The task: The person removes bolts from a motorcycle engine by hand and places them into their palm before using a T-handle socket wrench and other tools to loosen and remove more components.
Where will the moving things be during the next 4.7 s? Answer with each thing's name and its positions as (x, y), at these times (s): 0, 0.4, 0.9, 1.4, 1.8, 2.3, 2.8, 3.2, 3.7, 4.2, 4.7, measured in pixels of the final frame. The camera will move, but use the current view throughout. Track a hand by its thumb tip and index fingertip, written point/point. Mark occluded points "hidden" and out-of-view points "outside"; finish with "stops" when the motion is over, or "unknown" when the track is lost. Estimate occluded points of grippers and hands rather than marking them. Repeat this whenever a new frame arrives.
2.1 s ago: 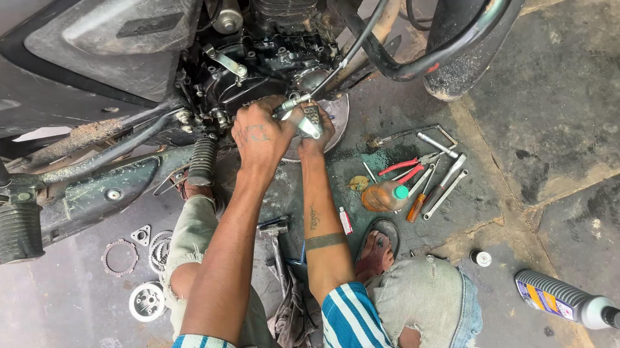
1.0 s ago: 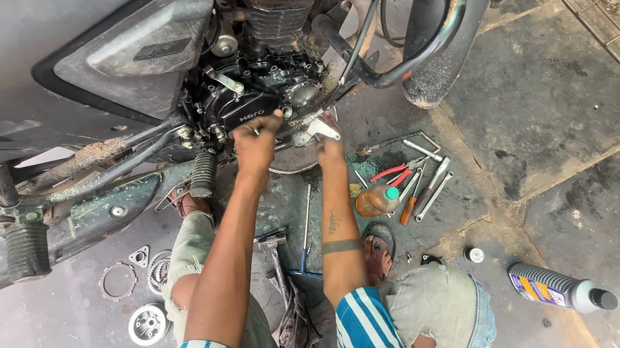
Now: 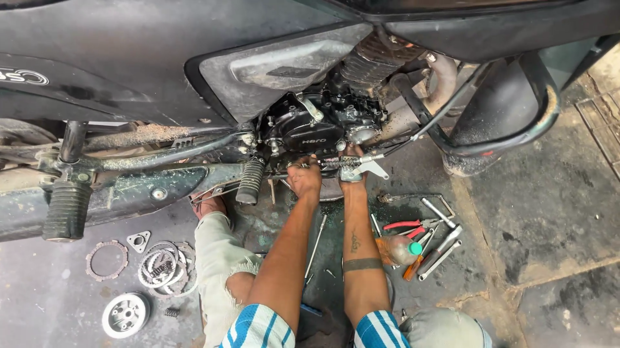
clutch cable with silver bracket: (370, 166) (370, 166) (370, 166) (370, 166) (370, 166) (370, 166) (370, 166) (370, 166) (370, 166) (356, 150) (337, 142)
handful of silver bolts: hidden hidden hidden hidden (299, 174) (304, 180) (294, 194) (301, 196) (297, 191) hidden hidden
silver bolt: hidden hidden hidden hidden hidden hidden (316, 208) (307, 212) (347, 181) (337, 159) (327, 139)
left hand: (315, 156)/(309, 160) (315, 162)/(314, 161) (313, 162)/(313, 165) (316, 166)/(310, 156) (290, 154)/(315, 157) (297, 161)/(318, 168) (290, 176)/(309, 182) (306, 189)/(314, 184) (302, 175)/(308, 178) (358, 161)/(325, 129) (323, 127)/(314, 115)
right hand: (351, 145)/(349, 141) (348, 147)/(348, 144) (343, 152)/(347, 149) (327, 167)/(337, 154) (318, 162)/(319, 153) (326, 193)/(324, 191) (323, 207)/(319, 200) (314, 214)/(311, 205) (353, 185)/(354, 179) (327, 151)/(327, 143) (328, 145)/(329, 141)

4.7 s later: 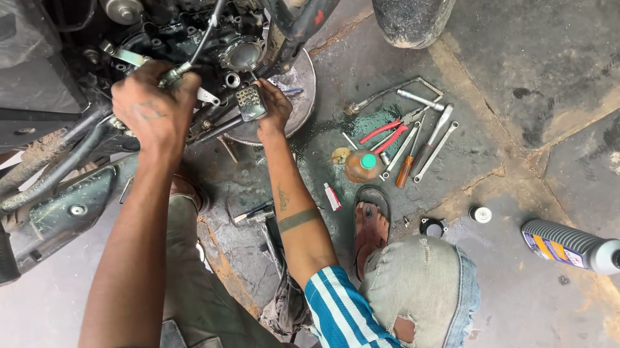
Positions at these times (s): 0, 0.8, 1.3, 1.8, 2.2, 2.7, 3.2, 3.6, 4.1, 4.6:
clutch cable with silver bracket: (201, 94) (227, 97) (228, 102) (239, 99) (237, 104) stops
handful of silver bolts: hidden hidden hidden hidden (225, 137) (222, 158) (224, 170) (225, 170) (223, 174) (213, 173)
left hand: (190, 78)/(170, 67) (216, 83)/(198, 72) (221, 89)/(203, 77) (229, 96)/(216, 92) (203, 114)/(229, 115) (205, 137)/(234, 138) (212, 152)/(229, 153) (211, 154)/(232, 154) (197, 152)/(230, 148) (191, 152)/(225, 150)
right hand: (259, 85)/(261, 79) (262, 78)/(260, 76) (255, 76)/(254, 72) (274, 72)/(263, 70) (305, 132)/(303, 126) (231, 167)/(230, 148) (218, 169)/(218, 161) (220, 107)/(223, 104) (235, 164)/(239, 154) (210, 196)/(194, 181)

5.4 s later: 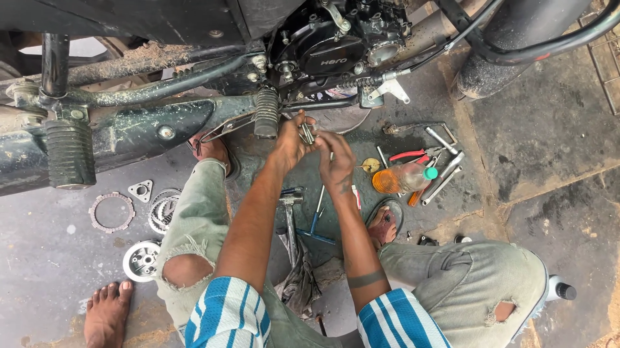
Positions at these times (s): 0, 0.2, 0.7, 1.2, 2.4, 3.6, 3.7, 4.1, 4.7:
silver bolt: hidden (326, 112) (315, 77) (308, 78) hidden (322, 86) (321, 88) (327, 109) (336, 104)
left hand: (300, 112)/(314, 123) (302, 106)/(305, 123) (304, 75)/(293, 72) (306, 91)/(302, 95) (302, 108)/(291, 121) (316, 106)/(312, 98) (319, 111)/(315, 102) (300, 86)/(292, 85) (274, 53)/(271, 59)
right hand: (315, 140)/(316, 132) (327, 122)/(330, 114) (317, 84)/(318, 78) (311, 84)/(311, 77) (289, 71)/(296, 69) (321, 100)/(321, 93) (320, 99)/(319, 93) (336, 101)/(328, 99) (337, 114)/(333, 111)

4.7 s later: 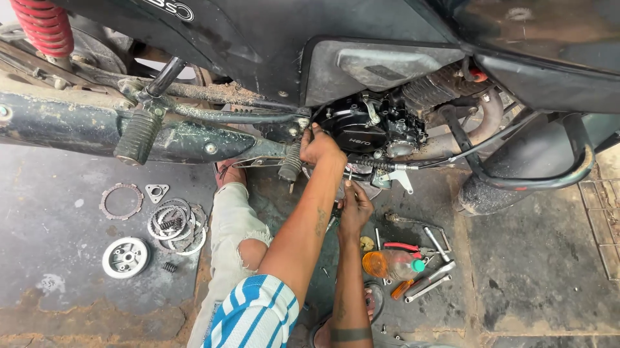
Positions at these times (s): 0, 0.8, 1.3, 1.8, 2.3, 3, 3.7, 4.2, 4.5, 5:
silver bolt: (350, 177) (311, 136) hidden hidden hidden (324, 148) (331, 143) (328, 146) hidden hidden
left hand: (313, 123)/(309, 126) (323, 183)/(319, 184) (306, 190)/(303, 190) (310, 191)/(307, 192) (306, 192)/(301, 192) (306, 196)/(302, 196) (305, 196)/(302, 197) (309, 198)/(305, 198) (307, 199)/(304, 199) (316, 192)/(314, 191)
right hand: (348, 185)/(346, 181) (310, 143)/(315, 140) (306, 129)/(315, 132) (307, 128)/(316, 134) (313, 177)/(320, 184) (321, 153)/(327, 150) (326, 150)/(333, 144) (328, 145)/(329, 145) (325, 143)/(327, 149) (324, 148)/(331, 147)

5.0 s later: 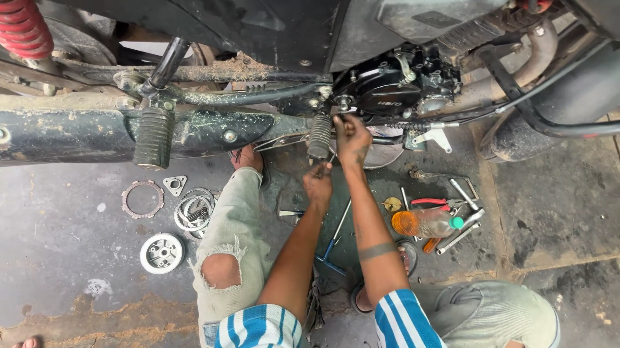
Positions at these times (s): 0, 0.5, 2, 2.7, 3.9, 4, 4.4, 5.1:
handful of silver bolts: hidden hidden (345, 182) (348, 186) (344, 179) (343, 179) (323, 175) hidden
silver bolt: hidden hidden hidden hidden hidden hidden (360, 157) (374, 127)
left hand: (330, 166)/(327, 166) (342, 177)/(345, 178) (312, 146)/(361, 160) (315, 147)/(362, 168) (315, 147)/(356, 162) (316, 148)/(357, 163) (322, 147)/(334, 163) (319, 163)/(321, 176)
right hand: (336, 119)/(342, 117) (348, 170)/(343, 167) (342, 202)/(343, 166) (340, 202)/(344, 179) (348, 193)/(351, 186) (346, 193)/(349, 187) (360, 166)/(365, 160) (374, 127)/(372, 133)

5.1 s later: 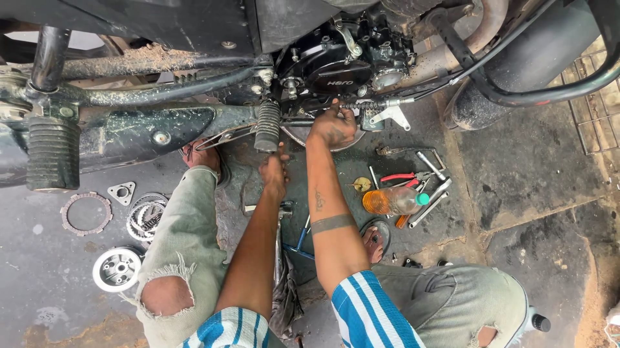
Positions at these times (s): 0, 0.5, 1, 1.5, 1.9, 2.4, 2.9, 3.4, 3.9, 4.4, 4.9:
clutch cable with silver bracket: (393, 114) (393, 114) (393, 114) (393, 114) (393, 114) (393, 114) (393, 114) (393, 114) (386, 103) (387, 96) (388, 98)
left hand: (282, 143)/(286, 157) (274, 152)/(280, 164) (275, 149)/(281, 166) (280, 152)/(284, 167) (277, 154)/(279, 170) (282, 154)/(282, 169) (299, 151)/(297, 164) (319, 146)/(331, 153) (393, 104)/(365, 97) (384, 82)/(373, 67) (386, 86)/(375, 71)
right hand: (337, 99)/(335, 105) (346, 90)/(343, 97) (339, 93)/(338, 101) (333, 95)/(348, 86) (322, 105)/(348, 90) (327, 98)/(345, 90) (318, 107)/(333, 94) (325, 171)/(320, 156) (391, 120)/(390, 111) (375, 95)/(377, 90) (372, 88)/(373, 85)

